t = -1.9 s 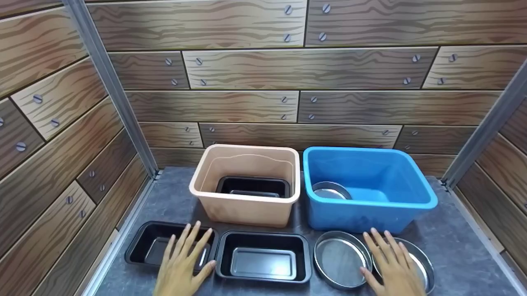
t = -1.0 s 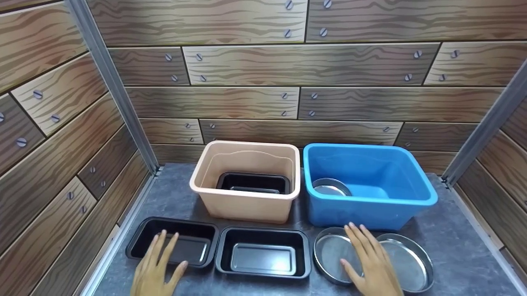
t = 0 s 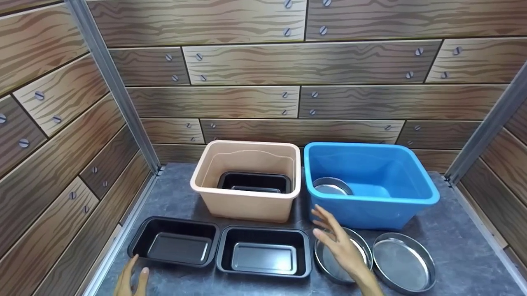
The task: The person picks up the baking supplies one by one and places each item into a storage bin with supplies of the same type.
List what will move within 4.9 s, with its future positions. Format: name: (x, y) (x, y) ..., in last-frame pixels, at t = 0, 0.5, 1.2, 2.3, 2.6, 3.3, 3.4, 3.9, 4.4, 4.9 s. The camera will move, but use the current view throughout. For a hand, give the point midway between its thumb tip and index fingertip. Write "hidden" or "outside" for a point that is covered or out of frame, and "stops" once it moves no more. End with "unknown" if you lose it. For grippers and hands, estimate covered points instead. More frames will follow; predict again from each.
black rectangular loaf pan: (175, 242) (175, 242) (175, 242) (175, 241) (176, 241) (173, 242) (172, 244) (167, 247) (159, 241) (155, 229)
left hand: (152, 261) (142, 265) (149, 257) (150, 247) (152, 244) (150, 249) (148, 250) (141, 252) (130, 252) (124, 243)
right hand: (321, 219) (311, 205) (301, 193) (295, 189) stops

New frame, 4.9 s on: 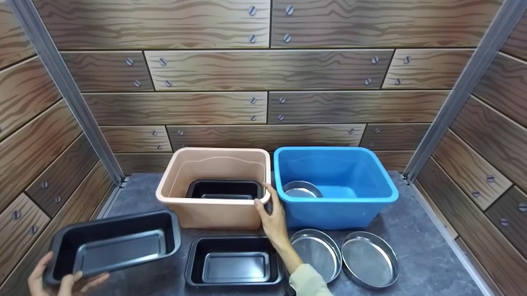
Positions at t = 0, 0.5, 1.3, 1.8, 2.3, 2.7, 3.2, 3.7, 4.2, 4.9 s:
black rectangular loaf pan: (114, 246) (117, 220) (144, 190) (167, 180) (181, 177) (197, 178) (204, 182) (205, 181) (215, 185) (216, 187)
left hand: (79, 264) (79, 240) (114, 207) (146, 194) (166, 190) (184, 190) (190, 187) (193, 185) (201, 187) (203, 189)

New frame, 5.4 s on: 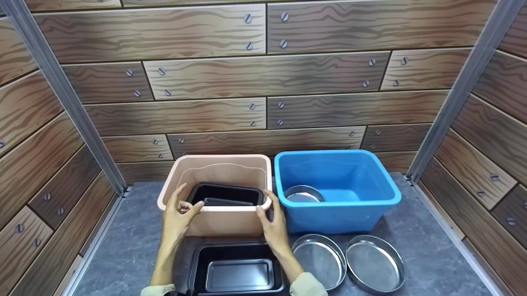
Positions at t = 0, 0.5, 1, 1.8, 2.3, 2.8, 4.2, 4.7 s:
left hand: (205, 196) (202, 199) (199, 203) (201, 223) (199, 247) (198, 260) (213, 271) (213, 267)

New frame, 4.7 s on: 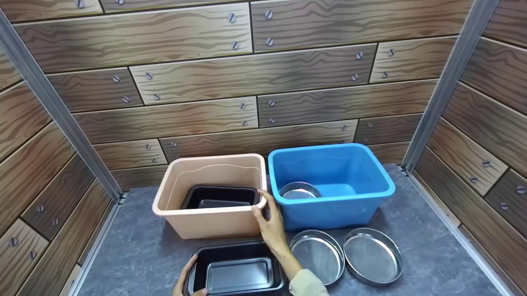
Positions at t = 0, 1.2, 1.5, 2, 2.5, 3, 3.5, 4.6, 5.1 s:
black rectangular loaf pan: (236, 268) (232, 268) (229, 268) (222, 270) (206, 263) (192, 255) (188, 234) (186, 200) (193, 195)
left hand: (212, 269) (204, 274) (200, 276) (189, 276) (170, 275) (151, 272) (147, 261) (152, 228) (164, 218)

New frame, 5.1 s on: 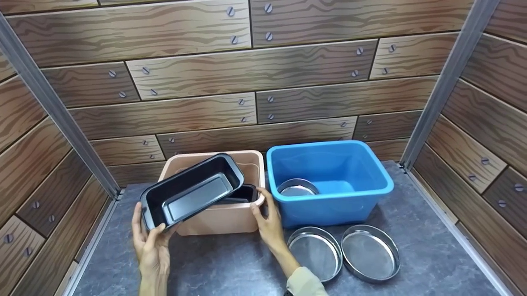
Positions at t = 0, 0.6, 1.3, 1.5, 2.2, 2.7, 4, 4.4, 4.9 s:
black rectangular loaf pan: (191, 192) (194, 187) (206, 176) (208, 180) (212, 187) (216, 189) (221, 195) stops
left hand: (162, 215) (164, 208) (180, 188) (182, 188) (192, 187) (193, 191) (194, 188) (230, 191) (261, 197)
right hand: (263, 199) (263, 199) (264, 198) (264, 199) (263, 199) (263, 199) (263, 199) (267, 200) (272, 205)

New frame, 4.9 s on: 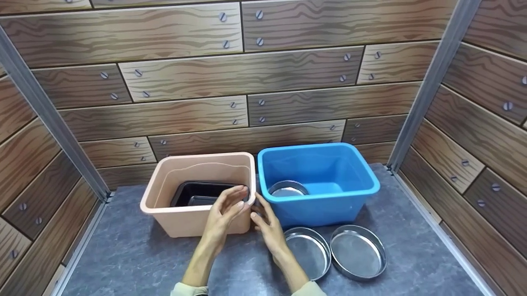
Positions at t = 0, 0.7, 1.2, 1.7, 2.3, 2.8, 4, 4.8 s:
left hand: (251, 198) (264, 202) (270, 206) (274, 203) (276, 200) (278, 196) (283, 189) (284, 192)
right hand: (263, 205) (267, 209) (279, 214) (289, 215) (312, 216) (333, 221) (391, 240) (390, 253)

